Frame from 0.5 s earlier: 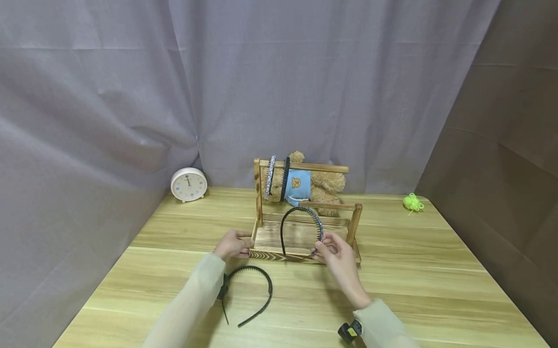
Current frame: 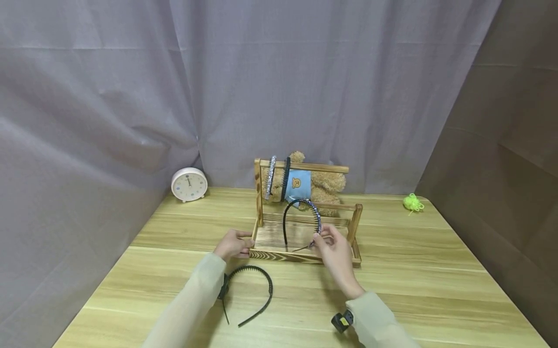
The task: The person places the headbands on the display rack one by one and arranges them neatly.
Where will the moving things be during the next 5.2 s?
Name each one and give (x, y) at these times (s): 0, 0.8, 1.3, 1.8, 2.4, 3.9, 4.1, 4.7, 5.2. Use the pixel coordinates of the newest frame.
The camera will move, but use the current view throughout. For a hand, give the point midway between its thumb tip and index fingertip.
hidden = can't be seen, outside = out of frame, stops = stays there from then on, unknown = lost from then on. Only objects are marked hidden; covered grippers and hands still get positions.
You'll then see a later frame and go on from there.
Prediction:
black headband with blue beads: (308, 201) (311, 200) (319, 201) (325, 202) (334, 202) (349, 208) stops
right hand: (323, 232) (325, 229) (330, 230) (334, 232) (341, 230) (354, 232) (356, 233) (345, 248) (310, 269)

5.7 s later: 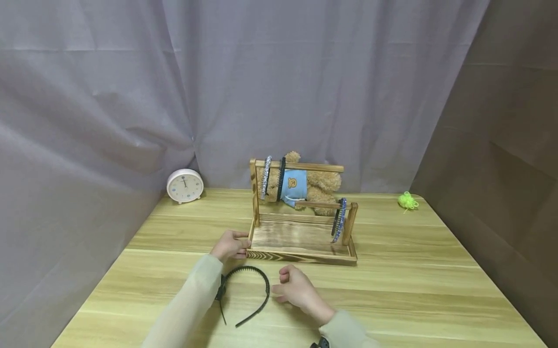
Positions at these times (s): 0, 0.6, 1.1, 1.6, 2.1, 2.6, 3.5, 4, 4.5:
plain black toothed headband: (251, 268) (251, 268) (250, 263) (252, 262) (258, 259) (265, 251) (281, 221) (289, 215) (292, 206)
right hand: (284, 280) (274, 284) (275, 284) (274, 280) (282, 277) (289, 271) (305, 246) (312, 239) (312, 232)

